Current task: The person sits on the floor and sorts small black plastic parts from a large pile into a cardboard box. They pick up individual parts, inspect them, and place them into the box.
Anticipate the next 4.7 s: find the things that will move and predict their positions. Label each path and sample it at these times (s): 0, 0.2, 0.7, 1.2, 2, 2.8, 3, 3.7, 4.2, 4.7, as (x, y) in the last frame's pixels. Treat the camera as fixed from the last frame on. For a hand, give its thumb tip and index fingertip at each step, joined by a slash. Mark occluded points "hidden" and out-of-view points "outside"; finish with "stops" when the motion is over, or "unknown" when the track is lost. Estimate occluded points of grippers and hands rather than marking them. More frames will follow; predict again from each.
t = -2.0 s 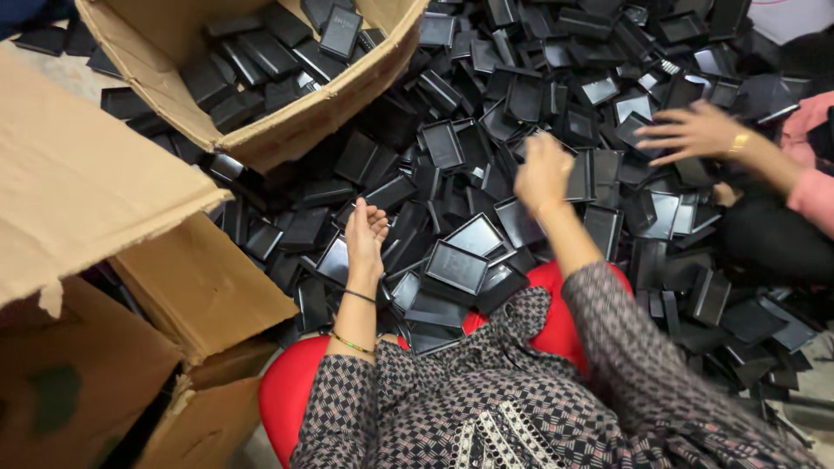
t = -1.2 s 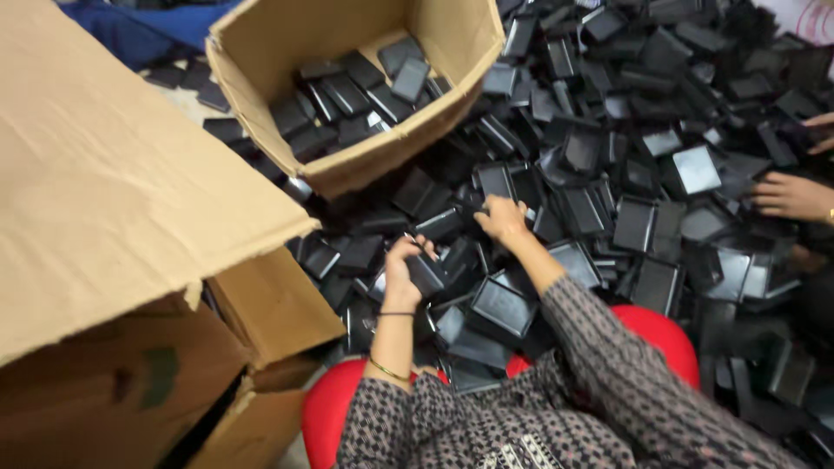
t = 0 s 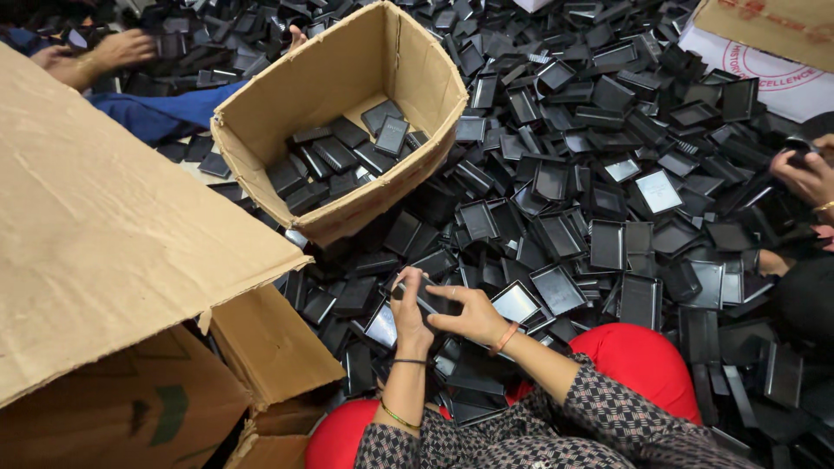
black plastic case half: (425, 297) (421, 296) (450, 317) (344, 103) hidden hidden hidden hidden hidden hidden
black plastic case half: (438, 300) (433, 298) (455, 315) (348, 103) hidden hidden hidden hidden hidden hidden
black plastic case half: hidden hidden hidden hidden (409, 283) (422, 314) (446, 318) (476, 349) (480, 366) (470, 344)
black plastic case half: hidden hidden hidden hidden hidden (527, 257) (485, 307) (483, 345) (482, 358) (472, 339)
left hand: (406, 276)/(411, 268) (419, 280)/(409, 260) (434, 280)/(433, 289) (364, 276)/(377, 275) (392, 283)/(392, 276) (402, 276)/(416, 273) (412, 278)/(443, 271) (475, 318)/(460, 286) (466, 334)/(457, 335) (452, 334)/(451, 337)
right hand: (434, 322)/(431, 287) (436, 317)/(432, 286) (463, 320)/(459, 297) (399, 136)/(407, 114) (415, 265)/(415, 259) (511, 275)/(530, 232) (483, 331)/(486, 285) (495, 354)/(486, 321) (503, 368)/(495, 338) (493, 350)/(486, 339)

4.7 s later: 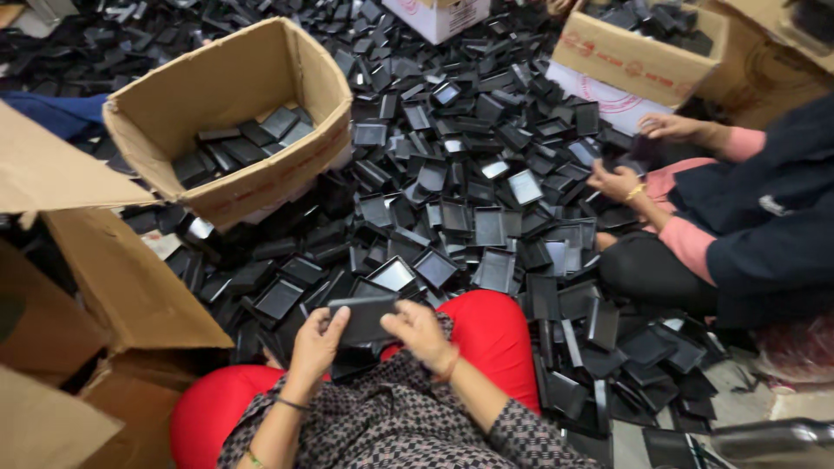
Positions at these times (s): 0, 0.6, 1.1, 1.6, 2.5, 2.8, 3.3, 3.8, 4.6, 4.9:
black plastic case half: (362, 320) (203, 69) hidden hidden hidden hidden hidden hidden hidden hidden
black plastic case half: (365, 315) (208, 69) hidden hidden hidden hidden hidden hidden hidden hidden
black plastic case half: hidden hidden hidden (341, 289) (361, 351) (350, 351) (295, 347) (353, 305) (355, 317) (364, 312)
black plastic case half: hidden hidden hidden hidden (403, 262) (397, 297) (386, 278) (358, 299) (358, 313) (366, 308)
left hand: (344, 311)/(346, 316) (201, 63)/(175, 63) (351, 277)/(331, 258) (346, 280)/(333, 271) (358, 305)/(364, 308) (347, 308)/(353, 314) (250, 302)/(297, 302) (318, 279)/(341, 265) (343, 297)/(342, 304) (352, 294)/(338, 299)
right hand: (382, 323)/(378, 316) (452, 299)/(460, 287) (443, 233)/(458, 219) (353, 290)/(351, 278) (421, 262)/(427, 252) (409, 290)/(413, 278) (381, 297)/(382, 266) (350, 325)/(356, 285) (382, 315)/(378, 298) (386, 314)/(383, 304)

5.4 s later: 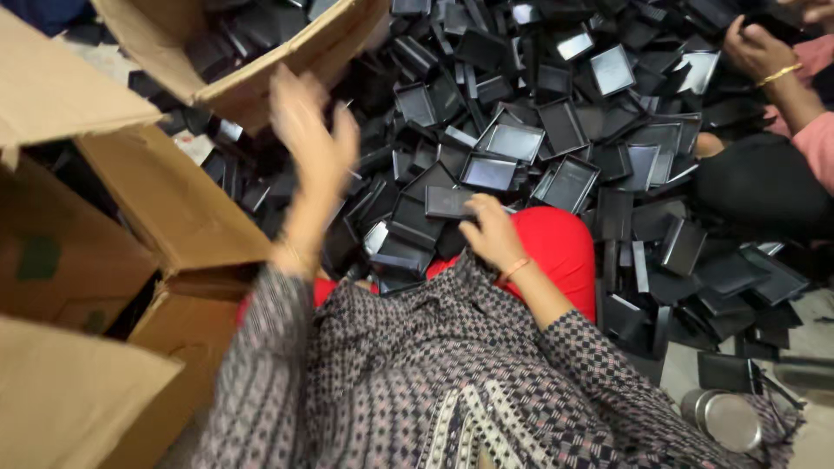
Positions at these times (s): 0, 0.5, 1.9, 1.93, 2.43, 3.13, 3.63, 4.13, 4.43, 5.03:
black plastic case half: hidden hidden hidden hidden hidden (417, 222) (336, 237) (325, 286) (364, 263) (391, 240)
black plastic case half: hidden hidden hidden hidden hidden hidden hidden (438, 162) (476, 141) (401, 233)
left hand: (341, 115)/(306, 86) (382, 248)/(376, 228) (357, 184)/(394, 190) (351, 185)/(389, 188) (385, 185)/(380, 204) (399, 214)/(375, 197) (309, 210)/(317, 197) (302, 248)/(318, 242) (348, 226)/(364, 222) (365, 233)/(378, 204)
right hand: (465, 225)/(470, 203) (430, 209)/(436, 195) (405, 228)/(413, 196) (400, 234)/(407, 201) (412, 236)/(416, 215) (432, 216)/(438, 210) (367, 222)/(367, 218) (431, 199)/(430, 183) (469, 165)/(452, 137) (399, 268)/(403, 224)

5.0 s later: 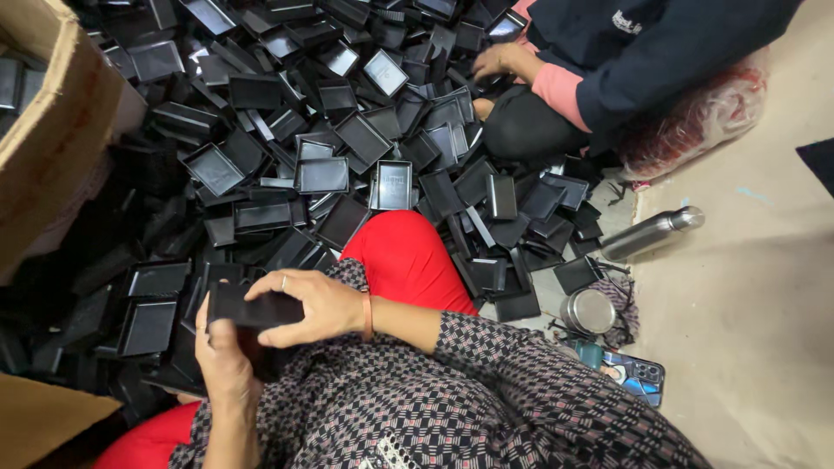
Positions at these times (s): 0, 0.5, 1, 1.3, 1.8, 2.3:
left hand: (211, 329)/(216, 288) (180, 327)/(201, 287) (221, 305)/(185, 279) (227, 305)/(221, 307) outside (298, 332)/(289, 321)
right hand: (268, 344)/(252, 297) (261, 358)/(250, 307) (276, 302)/(264, 285) (286, 307)/(271, 295) (290, 271)/(289, 258) (262, 186)/(263, 174)

